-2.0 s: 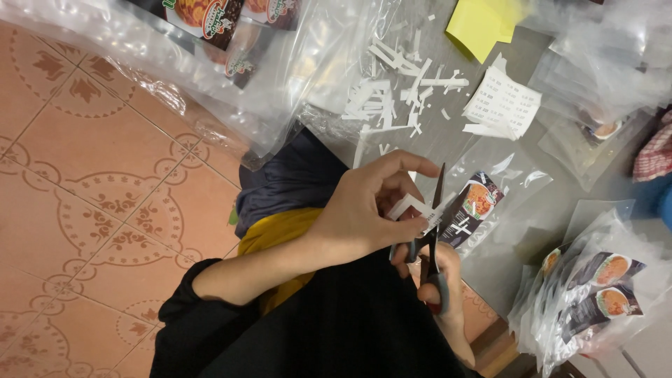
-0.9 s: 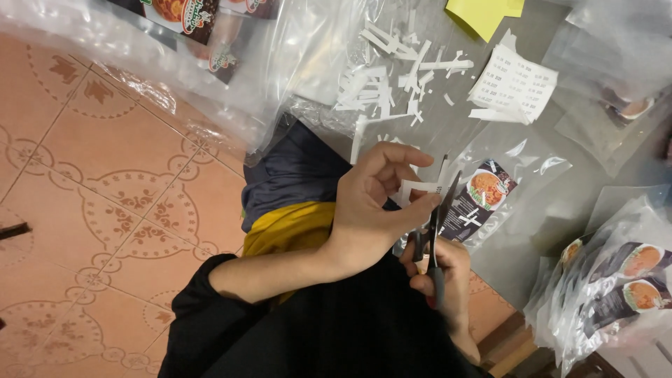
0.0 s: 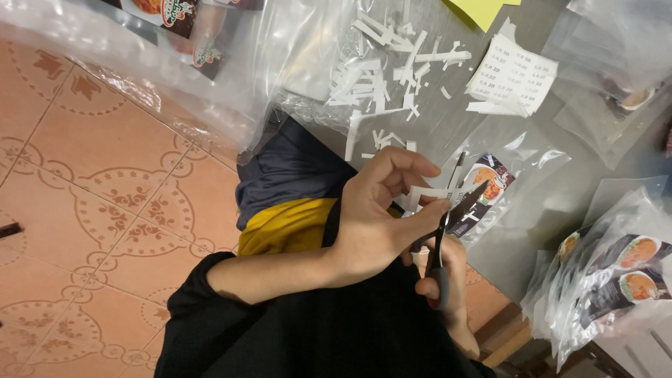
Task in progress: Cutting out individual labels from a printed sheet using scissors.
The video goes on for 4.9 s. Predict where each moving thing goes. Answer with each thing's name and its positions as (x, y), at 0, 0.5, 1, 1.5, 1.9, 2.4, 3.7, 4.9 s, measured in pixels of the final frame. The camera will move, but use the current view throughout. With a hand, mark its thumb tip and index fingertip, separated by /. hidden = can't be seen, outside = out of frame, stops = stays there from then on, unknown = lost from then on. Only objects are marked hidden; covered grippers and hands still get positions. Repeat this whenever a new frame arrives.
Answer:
grey and red handled scissors: (443, 228) (458, 229) (468, 248) (464, 247) (452, 242) (447, 240) (430, 247) (429, 253)
small piece of white label sheet: (432, 195) (452, 197) (496, 219) (498, 219) (489, 215) (482, 214) (447, 165) (411, 212)
left hand: (442, 209)/(430, 175) (463, 211)/(450, 182) (497, 230)/(494, 209) (501, 230)/(498, 211) (489, 223)/(487, 208) (483, 221)/(481, 206) (445, 181)/(445, 155) (403, 229)/(442, 138)
right hand: (431, 294)/(408, 256) (444, 289)/(418, 257) (451, 288)/(430, 279) (449, 286)/(429, 279) (430, 273)/(421, 279) (426, 271)/(416, 278) (425, 299)/(417, 277) (440, 310)/(427, 289)

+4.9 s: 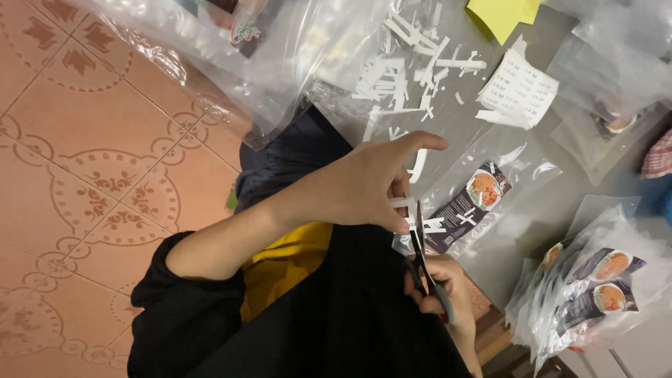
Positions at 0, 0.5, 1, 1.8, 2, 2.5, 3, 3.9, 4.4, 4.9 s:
grey and red handled scissors: (421, 255) (422, 256) (424, 257) (425, 256) (425, 256) (425, 255) (425, 251) (424, 229) (415, 232) (421, 230)
small piece of white label sheet: (411, 213) (410, 210) (411, 211) (414, 211) (416, 210) (414, 212) (413, 209) (433, 181) (429, 174) (427, 179)
left hand: (403, 229)/(444, 145) (403, 234)/(444, 143) (402, 239)/(453, 142) (406, 243)/(460, 142) (409, 243)/(460, 140) (404, 245)/(462, 141) (403, 244)/(458, 139) (421, 191)/(419, 185) (414, 179)/(413, 170) (415, 184)/(414, 175)
right hand: (432, 310)/(415, 291) (446, 305)/(414, 297) (448, 307)/(415, 301) (444, 306)/(413, 300) (442, 307)/(411, 299) (435, 311)/(416, 297) (430, 307)/(417, 294) (404, 277)/(397, 262) (408, 283)/(402, 272) (414, 284)/(403, 269)

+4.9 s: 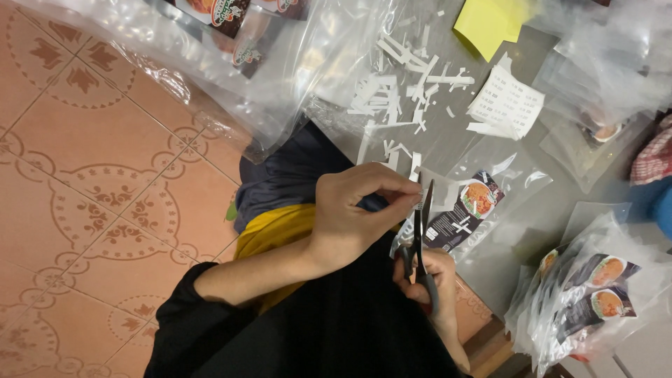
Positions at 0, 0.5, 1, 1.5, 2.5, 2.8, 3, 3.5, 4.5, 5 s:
grey and red handled scissors: (419, 240) (420, 238) (421, 239) (422, 241) (460, 225) (509, 224) (519, 226) (504, 211) (435, 214) (439, 211)
small piece of white label sheet: (424, 192) (424, 193) (426, 194) (430, 196) (424, 189) (432, 218) (440, 222) (438, 223) (457, 193) (455, 196)
left hand: (413, 197)/(412, 188) (412, 196)/(411, 188) (416, 198)/(412, 188) (418, 200)/(417, 189) (413, 189)/(419, 178) (427, 216)/(425, 208) (431, 229)/(431, 220) (437, 225)/(432, 220) (450, 198)/(439, 204) (449, 202)/(437, 204)
right hand: (414, 293)/(402, 278) (411, 294)/(401, 279) (409, 293)/(403, 278) (410, 294)/(404, 279) (433, 265)/(415, 250) (441, 235)/(442, 231) (447, 230)/(450, 229) (443, 225)/(447, 221) (413, 270)/(396, 230) (411, 275)/(404, 240)

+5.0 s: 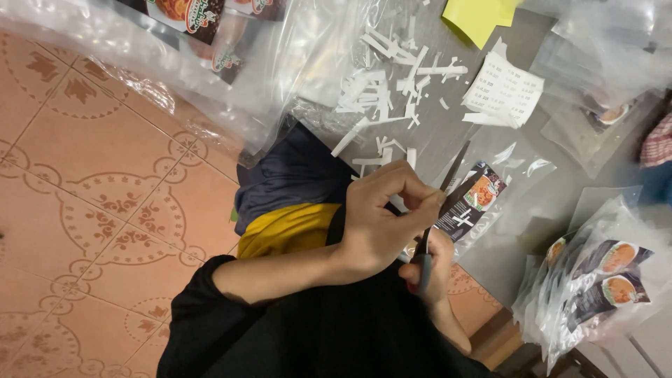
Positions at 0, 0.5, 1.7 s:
small piece of white label sheet: (443, 194) (445, 196) (438, 181)
left hand: (437, 201)/(425, 204) (437, 206)/(425, 207) (431, 185)/(422, 188)
right hand: (407, 275)/(403, 237) (412, 276)/(402, 246) (408, 254)/(397, 249)

